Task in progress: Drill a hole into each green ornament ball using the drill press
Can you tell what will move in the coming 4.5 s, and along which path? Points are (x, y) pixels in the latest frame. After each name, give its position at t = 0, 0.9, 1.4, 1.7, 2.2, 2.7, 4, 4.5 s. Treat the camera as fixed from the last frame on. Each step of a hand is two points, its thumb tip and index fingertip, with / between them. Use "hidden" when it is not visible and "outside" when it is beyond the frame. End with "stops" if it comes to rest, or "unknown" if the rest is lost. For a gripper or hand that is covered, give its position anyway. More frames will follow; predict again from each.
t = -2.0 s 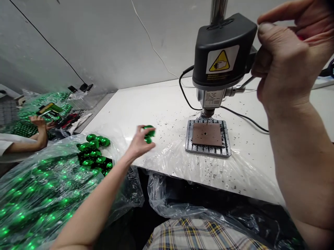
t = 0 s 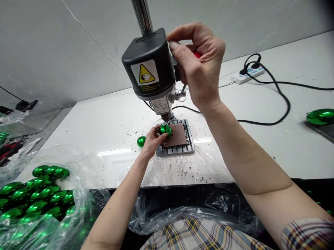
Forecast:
drill press lever with red knob: (195, 57) (199, 87) (199, 116) (198, 122) (194, 54) (193, 57) (196, 56) (197, 60)
green ornament ball: (165, 130) (171, 132) (172, 132) (172, 132) (168, 143) hidden hidden hidden
green ornament ball: (141, 142) (141, 142) (141, 142) (141, 142) (141, 142) (141, 142) (168, 130) (171, 131)
left hand: (169, 133)/(163, 126) (177, 137)/(168, 128) (177, 137)/(169, 128) (177, 137)/(168, 128) (177, 149)/(166, 141) (151, 160)/(145, 154) (172, 136)/(166, 127) (176, 134)/(168, 128)
right hand: (169, 42)/(165, 44) (179, 69)/(174, 67) (181, 102)/(179, 98) (181, 114)/(180, 111) (169, 35)/(169, 36) (172, 44)/(167, 45) (170, 41)/(167, 43) (171, 45)/(168, 47)

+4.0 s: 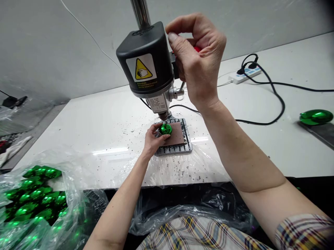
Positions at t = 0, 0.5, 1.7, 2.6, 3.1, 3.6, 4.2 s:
drill press lever with red knob: (195, 51) (197, 56) (200, 104) hidden hidden hidden (189, 48)
green ornament ball: hidden hidden hidden hidden (50, 178) (73, 147) (159, 128)
left hand: (170, 135)/(163, 126) (173, 133)/(165, 127) (173, 134)/(165, 128) (110, 187)/(104, 178) (61, 176)/(54, 172) (59, 142)/(69, 141) (161, 131)/(155, 124)
right hand: (168, 34)/(165, 36) (170, 39)/(166, 41) (179, 88)/(177, 84) unknown

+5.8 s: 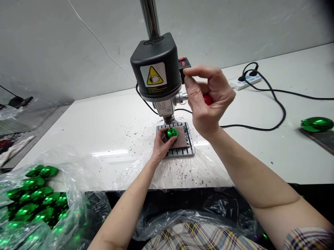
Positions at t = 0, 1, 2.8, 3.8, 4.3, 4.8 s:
drill press lever with red knob: (207, 99) (204, 124) (201, 69) (201, 58) (203, 60) (207, 95)
green ornament ball: hidden hidden (99, 158) (167, 134) (172, 135) (172, 134)
left hand: (176, 136)/(169, 130) (176, 136)/(169, 130) (91, 152)/(102, 148) (169, 133)/(166, 129) (176, 137)/(170, 129) (177, 137)/(171, 129)
right hand: (187, 80)/(184, 76) (185, 115)/(183, 116) (179, 56)/(175, 51) (176, 44)/(175, 47) (175, 43)/(175, 47) (187, 76)/(182, 73)

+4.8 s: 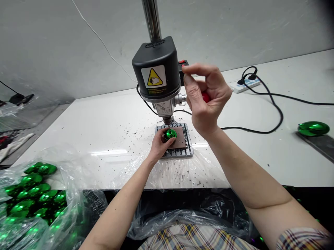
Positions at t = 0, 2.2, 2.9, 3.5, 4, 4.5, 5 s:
drill press lever with red knob: (205, 97) hidden (200, 69) (201, 59) (201, 58) (204, 76) (205, 110)
green ornament ball: hidden (51, 199) (92, 152) (165, 133) (171, 135) stops
left hand: (175, 138)/(171, 130) (57, 200)/(56, 194) (85, 149)/(91, 143) (167, 136)/(162, 128) (177, 139)/(169, 131) stops

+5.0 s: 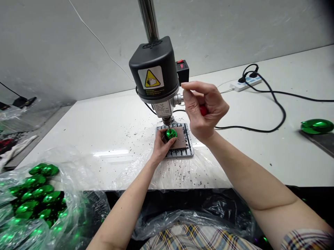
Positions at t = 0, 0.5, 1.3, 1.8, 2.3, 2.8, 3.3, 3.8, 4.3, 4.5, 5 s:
drill press lever with red knob: (203, 110) (201, 120) hidden hidden hidden hidden (199, 65) (198, 62) (198, 61) stops
green ornament ball: (171, 134) (171, 134) (178, 209) hidden hidden hidden hidden hidden hidden hidden hidden
green ornament ball: hidden hidden hidden (48, 174) (49, 174) (132, 151) (131, 139) (148, 137) (158, 133) (162, 133) (170, 136)
green ornament ball: hidden hidden hidden hidden (33, 176) (121, 156) (117, 161) (112, 168) stops
left hand: (176, 138)/(168, 131) (176, 137)/(168, 131) (184, 229)/(183, 214) (51, 174)/(46, 169) (55, 172)/(45, 170) (134, 153)/(133, 145) (124, 137)/(128, 132) (145, 135)/(148, 129) (158, 134)/(156, 128) (163, 135)/(160, 130) (174, 141)/(168, 130)
right hand: (185, 94)/(181, 88) (183, 111)/(182, 108) unknown

